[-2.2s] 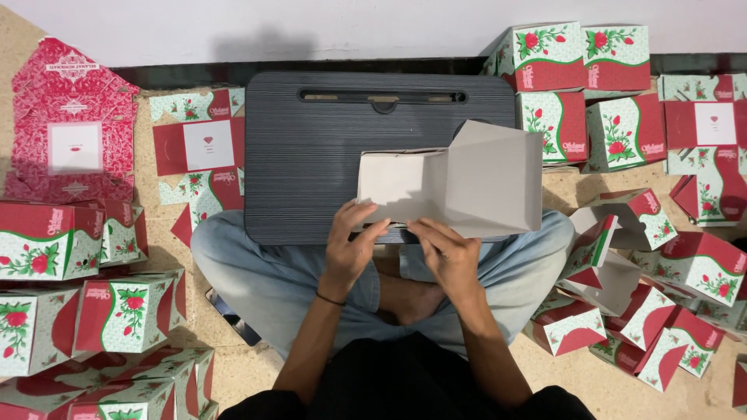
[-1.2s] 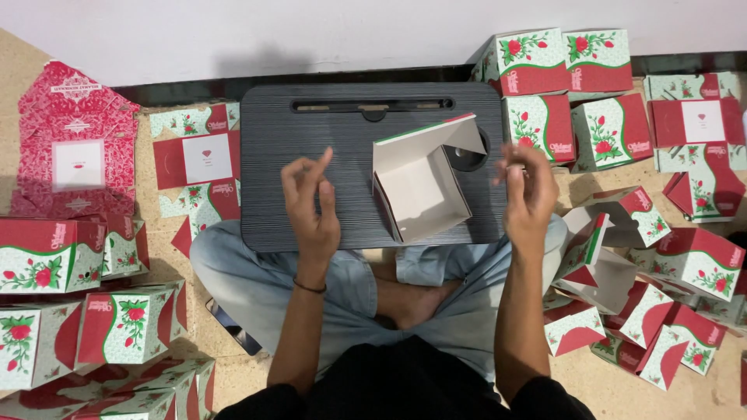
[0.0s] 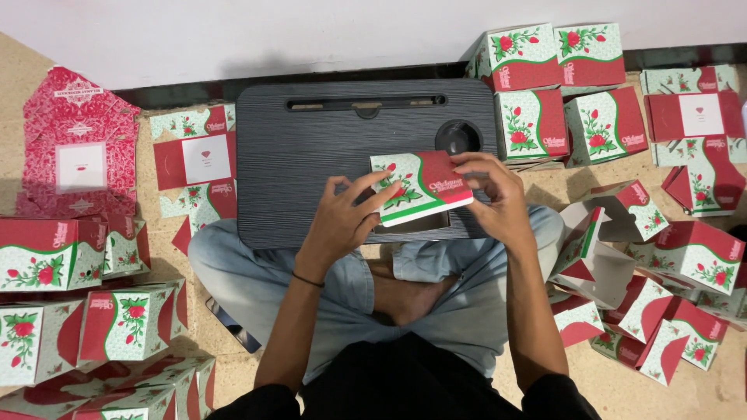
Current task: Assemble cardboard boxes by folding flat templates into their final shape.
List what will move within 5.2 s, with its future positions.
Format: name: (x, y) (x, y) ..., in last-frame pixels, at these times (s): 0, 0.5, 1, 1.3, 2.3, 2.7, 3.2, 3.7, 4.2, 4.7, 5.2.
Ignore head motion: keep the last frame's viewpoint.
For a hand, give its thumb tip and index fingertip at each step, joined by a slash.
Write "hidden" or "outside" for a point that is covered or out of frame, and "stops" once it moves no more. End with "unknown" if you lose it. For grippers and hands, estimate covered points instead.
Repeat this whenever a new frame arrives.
red and white rose-print box: (420, 189) (416, 193) (417, 194) (420, 194) (416, 189) (419, 197) (383, 207) (96, 354) stops
left hand: (385, 216)/(402, 186) (375, 210)/(398, 202) (375, 208)/(401, 199) (377, 210)/(404, 204) (389, 235)/(400, 223) (403, 255)/(410, 234) (394, 262)/(347, 206) (167, 316)/(95, 386) (126, 348)/(80, 379) (184, 260)/(178, 254) (209, 244)/(174, 257)
right hand: (450, 189)/(455, 168) (448, 204)/(449, 187) (450, 206)/(453, 189) (449, 206)/(449, 191) (451, 225)/(445, 221) (456, 222)/(451, 215) (441, 215)/(455, 194) (440, 211)/(438, 200) (433, 210)/(429, 201) stops

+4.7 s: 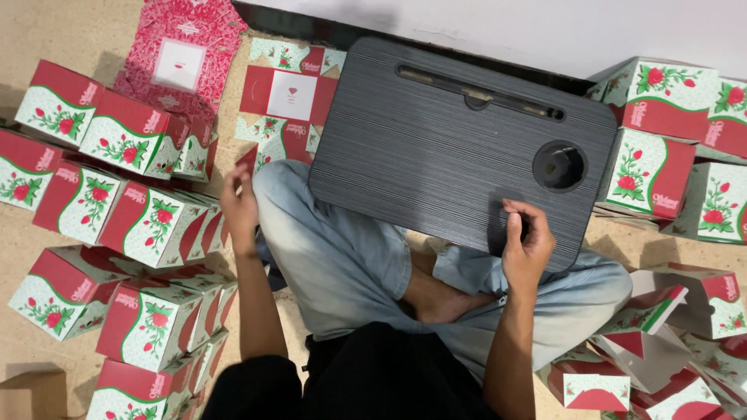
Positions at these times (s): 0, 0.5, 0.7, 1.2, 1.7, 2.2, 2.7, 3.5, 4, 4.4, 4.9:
red and white rose-print box: (149, 225) (149, 225) (149, 225) (149, 225) (149, 225) (149, 225) (149, 225) (141, 221) (93, 205) (110, 206) (110, 206)
rose-print box template with grey inside: (287, 110) (287, 110) (290, 106) (281, 109) (279, 98) (428, 107) (454, 194) (489, 172) (495, 174) (485, 169) (477, 170)
stack of rose-print boxes: (208, 229) (208, 229) (208, 229) (208, 229) (208, 229) (208, 229) (208, 229) (203, 223) (159, 213) (175, 206) (175, 206)
left hand: (246, 174)/(243, 167) (265, 169)/(231, 169) (264, 164)/(237, 166) (227, 147)/(229, 153) (219, 133)/(214, 134) (348, 211)/(354, 219) (329, 231)/(336, 224) (238, 223)/(223, 222) (193, 198)/(190, 212) (224, 207)/(205, 204) (360, 232)/(366, 227)
right hand: (515, 210)/(511, 201) (518, 208)/(510, 202) (518, 206)/(510, 200) (521, 206)/(512, 200) (523, 207)/(514, 200) (577, 221)/(549, 202) (549, 235)/(558, 232) (580, 234)/(584, 238) (586, 232)/(590, 243) (579, 234)/(592, 227) (568, 269)/(559, 233)

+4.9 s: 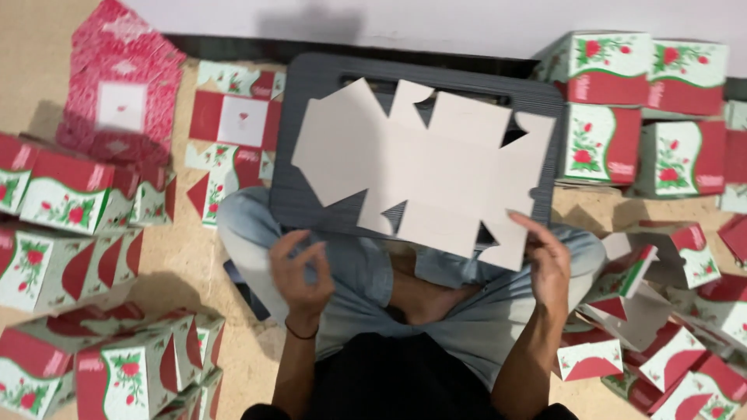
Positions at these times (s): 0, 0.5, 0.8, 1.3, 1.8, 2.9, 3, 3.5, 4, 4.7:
rose-print box template with grey inside: (425, 167) (423, 168) (401, 173) (384, 157) (383, 149) (394, 157) (396, 158) (399, 170) (470, 178) (458, 159)
left hand: (319, 250)/(323, 245) (455, 255)/(471, 217) (446, 257)/(437, 229) (467, 199)/(450, 176) (467, 220)/(454, 178) (432, 187)/(412, 166) (431, 188)/(412, 168) (387, 210)/(393, 193) (410, 244)/(436, 224) (431, 196)/(435, 185)
right hand: (530, 249)/(516, 215) (515, 241)/(499, 220) (481, 222)/(491, 229) (471, 201)/(509, 194) (490, 204)/(484, 206) (451, 193)/(491, 187) (469, 192)/(507, 188) (508, 210)/(520, 210) (587, 227)/(592, 233) (454, 199)/(477, 184)

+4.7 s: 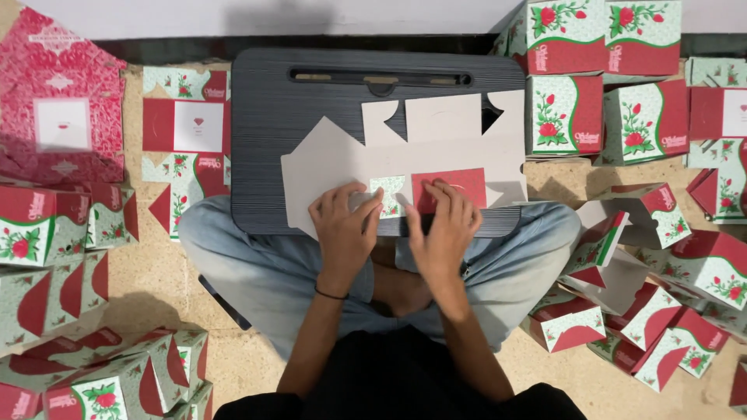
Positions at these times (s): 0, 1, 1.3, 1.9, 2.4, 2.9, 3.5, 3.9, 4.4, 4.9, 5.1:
rose-print box template with grey inside: (405, 163) (412, 154) (418, 149) (426, 144) (429, 144) (431, 147) (421, 155) (319, 258) (366, 240) (478, 189) (477, 196)
left hand: (382, 205)/(385, 193) (356, 204)/(318, 179) (356, 201)/(297, 176) (337, 196)/(321, 174) (333, 194)/(319, 162) (334, 211)/(319, 146) (331, 208)/(336, 206) (227, 278)/(236, 281) (269, 253)/(269, 234) (359, 246)/(392, 212) (364, 237)/(390, 213)
right hand: (406, 207)/(427, 188) (377, 206)/(402, 201) (384, 196)/(406, 198) (389, 196)/(381, 196) (390, 196)/(378, 195) (392, 200)/(381, 200) (391, 227)/(379, 207) (457, 290)/(490, 208) (429, 240)/(433, 248) (485, 219)/(490, 221) (497, 231)/(511, 235)

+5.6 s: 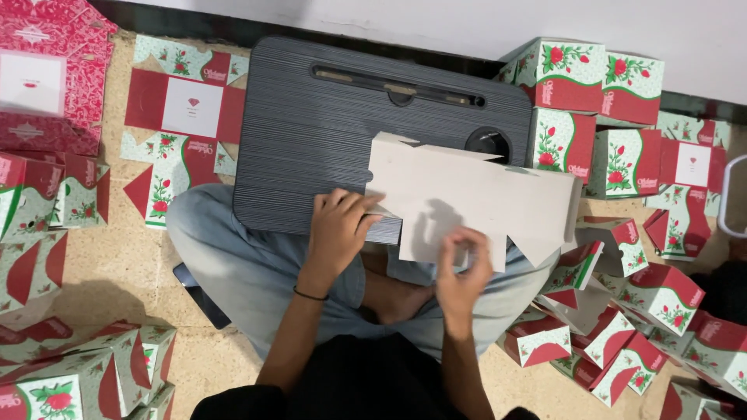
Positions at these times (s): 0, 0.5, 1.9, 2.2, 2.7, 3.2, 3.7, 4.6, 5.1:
rose-print box template with grey inside: (469, 201) (474, 204) (428, 186) (424, 185) (378, 176) (371, 166) (362, 166) (338, 161) (350, 167)
left hand: (380, 216)/(379, 195) (380, 205)/(369, 184) (369, 194)/(350, 192) (366, 195)/(348, 189) (320, 186)/(327, 186) (381, 195)/(367, 188) (364, 201)/(382, 194) (391, 198)/(379, 195) (387, 224)/(381, 221)
right hand: (443, 234)/(456, 230) (392, 215)/(413, 205) (380, 208)/(426, 176) (425, 215)/(447, 198) (415, 236)/(401, 224) (391, 194)/(418, 178) (411, 227)/(422, 211) (400, 205)/(449, 188) (461, 212)/(466, 217)

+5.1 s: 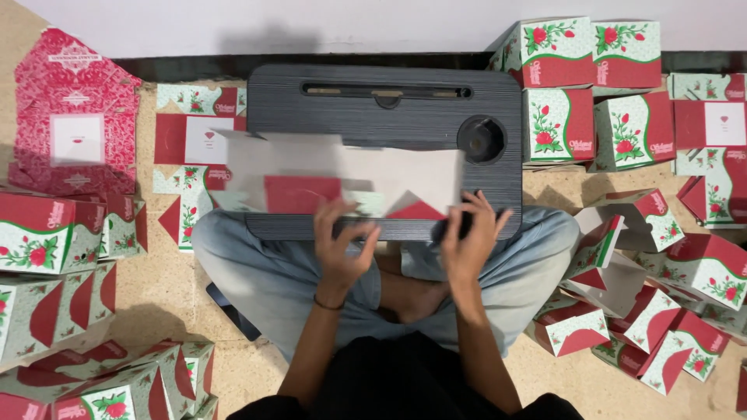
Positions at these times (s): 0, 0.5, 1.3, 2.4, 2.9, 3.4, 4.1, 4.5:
rose-print box template with grey inside: (341, 177) (450, 277) (331, 161) (349, 177) (347, 179) (361, 161) (349, 163) (360, 167)
left hand: (379, 227)/(371, 225) (320, 329)/(322, 305) (352, 229)/(355, 232) (373, 199)/(371, 207) (378, 204)/(378, 208) (358, 231)/(355, 212) (380, 197)/(374, 179) (396, 209)/(400, 191)
right hand: (456, 208)/(462, 211) (572, 213)/(597, 207) (532, 219)/(549, 212) (449, 209)/(445, 205) (421, 210)/(420, 207) (446, 184)/(442, 191) (434, 188)/(431, 198) (423, 199)/(420, 205)

